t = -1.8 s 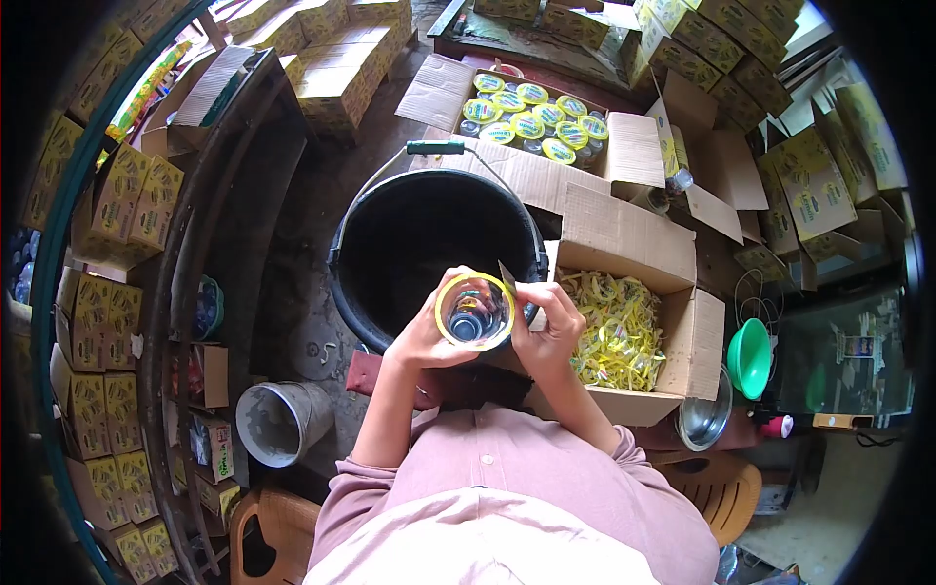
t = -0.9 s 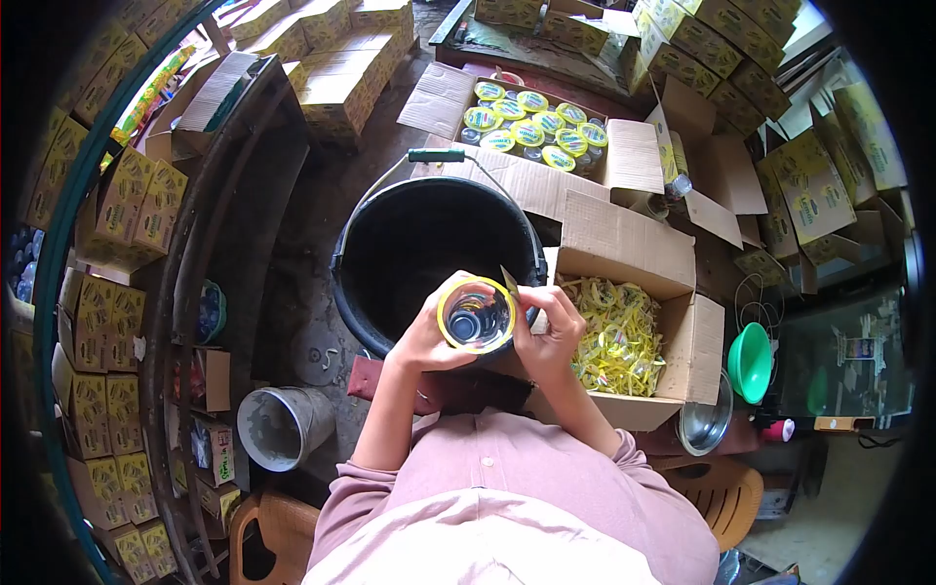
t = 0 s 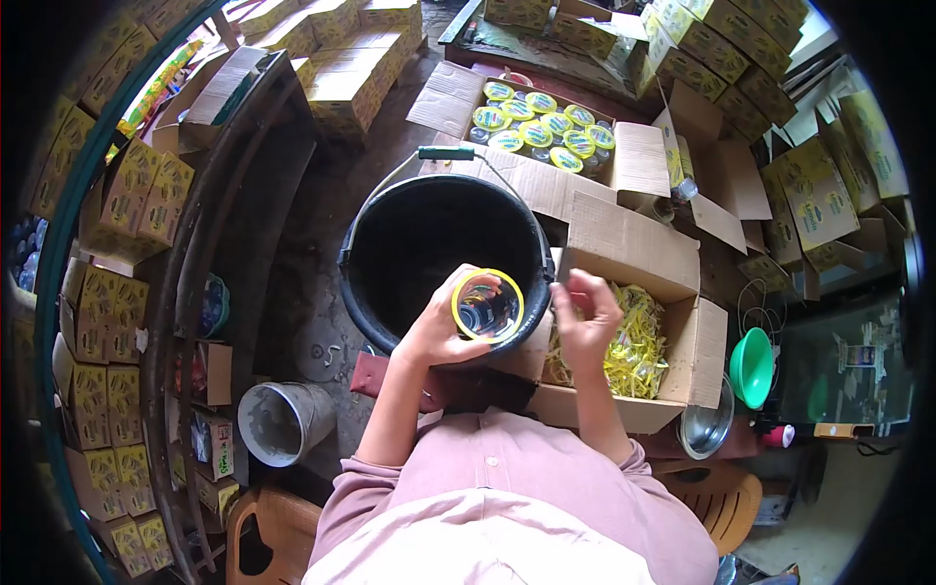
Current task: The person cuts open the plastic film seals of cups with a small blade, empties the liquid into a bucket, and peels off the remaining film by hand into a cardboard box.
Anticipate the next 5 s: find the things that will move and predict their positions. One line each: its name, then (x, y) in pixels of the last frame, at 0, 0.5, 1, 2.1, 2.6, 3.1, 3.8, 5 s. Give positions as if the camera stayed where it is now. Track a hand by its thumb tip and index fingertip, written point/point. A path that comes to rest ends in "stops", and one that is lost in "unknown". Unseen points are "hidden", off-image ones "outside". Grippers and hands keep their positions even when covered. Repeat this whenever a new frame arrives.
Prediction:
clear plastic cup with yellow rim: (487, 306) (480, 294) (477, 290) (537, 327) (510, 302) (418, 294) stops
small metal blade: (563, 272) (572, 322) (552, 318) hidden hidden hidden hidden (481, 389)
left hand: (493, 338)/(497, 287) (488, 321)/(486, 273) (485, 317)/(484, 274) (539, 353)/(534, 296) (523, 325)/(503, 267) (443, 304)/(415, 271) (438, 302)/(407, 267) (441, 304)/(414, 269)
right hand: (557, 288)/(569, 271) (565, 332)/(579, 312) (545, 322)/(559, 303) (548, 318)/(561, 299) (559, 318)/(570, 298) (552, 355)/(557, 345) (481, 358)/(480, 339) (496, 418)/(482, 405)

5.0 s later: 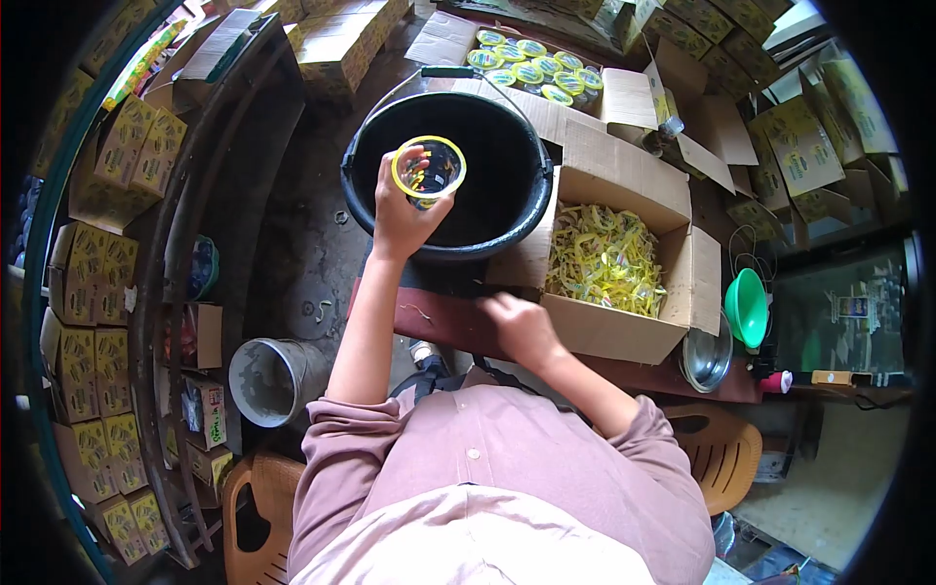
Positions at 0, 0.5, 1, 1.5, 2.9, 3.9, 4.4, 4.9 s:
clear plastic cup with yellow rim: (429, 170) (434, 171) (440, 172) (444, 177) (476, 201) (473, 207) (446, 164) (489, 184)
small metal blade: (487, 290) (582, 166) (569, 158) stops
left hand: (448, 188)/(423, 152) (451, 193)/(430, 153) (461, 196)/(438, 150) (463, 200)/(443, 152) (495, 224)/(482, 171) (495, 257)/(498, 185) (418, 136)/(438, 131) (447, 162)/(490, 167)
right hand: (503, 323)/(487, 308) (598, 174)/(601, 154) (566, 138)/(570, 124) (477, 148)/(473, 139) (501, 163)/(502, 157) (604, 264)/(609, 258) (592, 254)/(596, 258) (560, 243)/(604, 202)

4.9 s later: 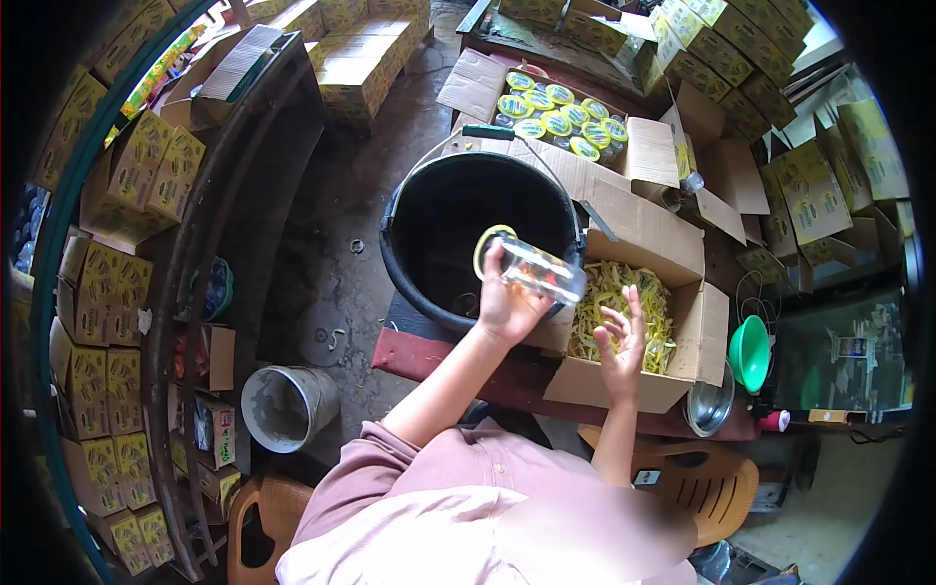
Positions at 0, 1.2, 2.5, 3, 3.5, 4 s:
clear plastic cup with yellow rim: (529, 266) (715, 178) (687, 189) stops
plastic cup with yellow lemon seal: hidden hidden hidden (606, 152) (644, 143) (553, 263)
left hand: (489, 240)/(531, 248) (482, 284)/(471, 268) (477, 286)/(452, 235) (481, 293)/(464, 253) (484, 287)/(465, 247) (512, 242)/(543, 226)
right hand: (592, 330)/(633, 287) (723, 170)/(731, 164) (627, 149)/(624, 132) (597, 158)/(611, 147) (644, 139)/(655, 135) (558, 323)/(593, 299)

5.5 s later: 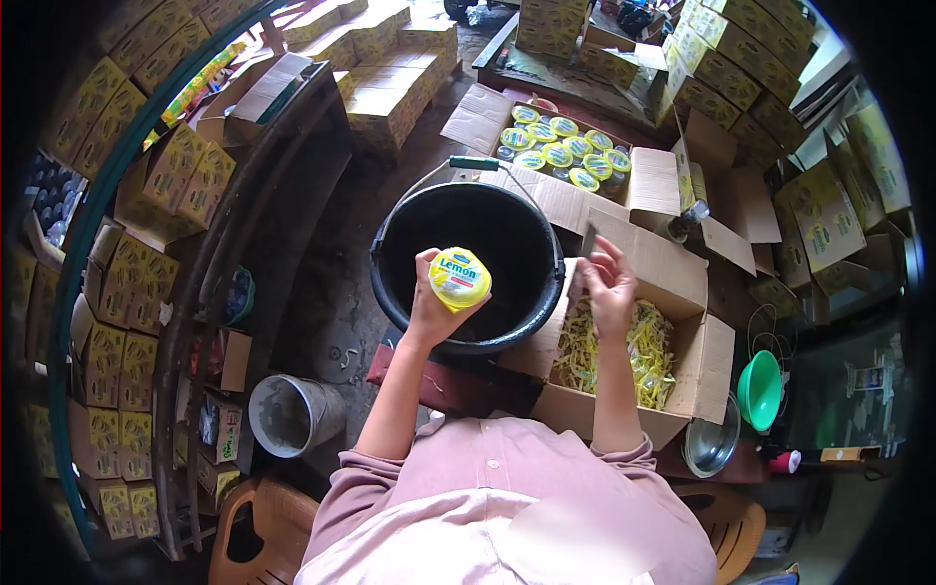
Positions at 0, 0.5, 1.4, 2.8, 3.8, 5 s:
small metal blade: (586, 249) (471, 271) (467, 277) (474, 264) (470, 271) (576, 313)
plastic cup with yellow lemon seal: (458, 279) (456, 283) (462, 283) (460, 278) (460, 278) (425, 268)
left hand: (487, 298)/(447, 255) (486, 299)/(444, 256) (485, 306)/(458, 255) (475, 288)/(441, 263) (475, 288)/(441, 265) (451, 281)/(463, 250)
right hand: (581, 261)/(593, 238) (485, 282)/(472, 267) (494, 290)/(472, 274) (485, 277)/(476, 261) (483, 284)/(472, 272) (574, 314)/(585, 298)

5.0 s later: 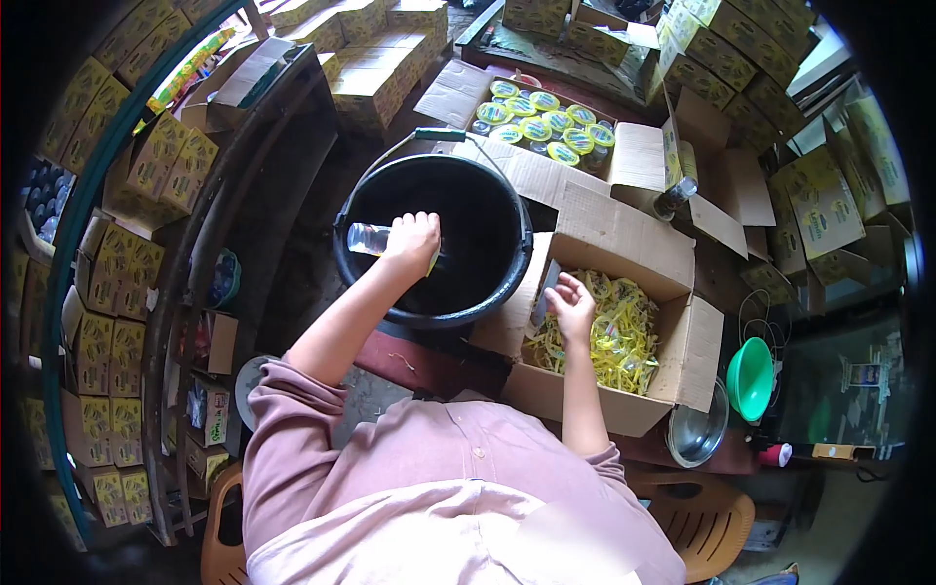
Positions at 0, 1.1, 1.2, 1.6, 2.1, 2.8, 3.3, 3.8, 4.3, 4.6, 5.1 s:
small metal blade: (547, 290) (560, 232) (560, 232) (560, 232) (560, 232) (560, 232) (560, 232) (560, 232) (560, 232) (561, 231) (577, 200)
plastic cup with yellow lemon seal: (389, 243) (377, 229) (377, 227) (383, 231) (413, 234) (420, 248) (455, 230) (428, 242) (423, 240) (425, 242) (433, 245)
left hand: (415, 256)/(427, 224) (403, 252)/(414, 221) (402, 252)/(415, 221) (405, 250)/(419, 218) (423, 252)/(420, 218) (430, 261)/(411, 250) (466, 258)/(460, 212) (447, 262)/(424, 214) (442, 266)/(427, 221) (446, 267)/(423, 217) (439, 276)/(416, 215)
right hand: (546, 290)/(559, 274) (582, 278)/(607, 238) (587, 281)/(606, 240) (578, 277)/(591, 249) (584, 316)/(615, 282) (601, 321)/(615, 297) (578, 299)/(588, 278) (562, 247)/(567, 247) (563, 237)/(562, 241) (561, 229)/(559, 236) (577, 211)/(585, 206)

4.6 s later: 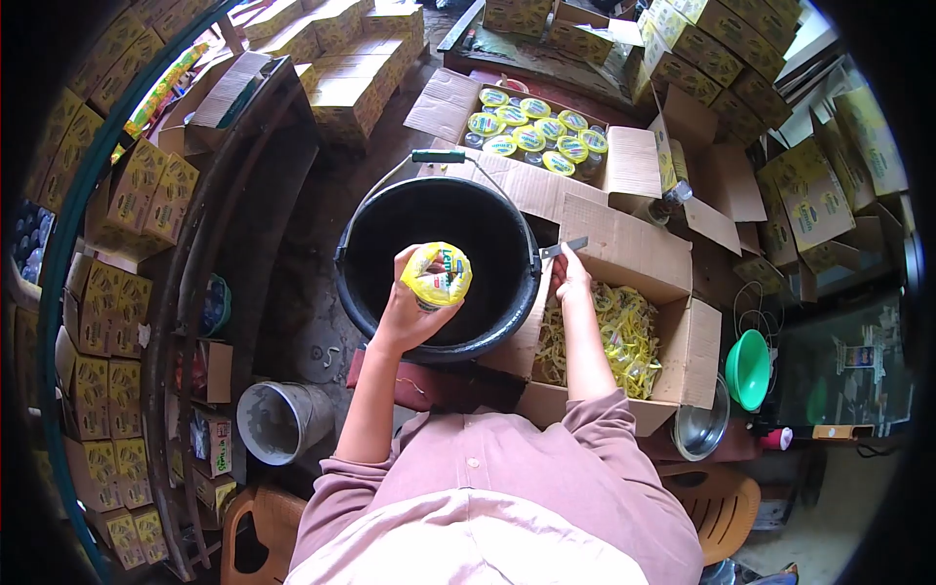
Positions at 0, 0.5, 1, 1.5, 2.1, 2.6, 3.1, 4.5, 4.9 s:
small metal blade: (565, 247) (591, 228) (469, 262) (468, 265) (488, 247) (481, 245) (485, 237) (498, 236) (484, 248)
plastic cup with yellow lemon seal: (436, 276) (444, 277) (445, 280) (444, 279) (462, 279) (460, 292) (465, 259) (465, 290) (463, 269)
left hand: (459, 300)/(432, 251) (451, 308)/(424, 247) (458, 305)/(426, 250) (459, 307)/(431, 255) (467, 317)/(465, 252) (456, 334)/(490, 294) (467, 292)/(463, 241) (465, 320)/(476, 262) (478, 301)/(464, 244)
right hand: (562, 243)/(559, 249) (585, 233)/(593, 228) (504, 274)/(487, 262) (501, 280)/(488, 265) (502, 270)/(480, 234) (496, 262)/(481, 231) (509, 248)/(492, 203) (507, 262)/(487, 223) (501, 256)/(480, 223)

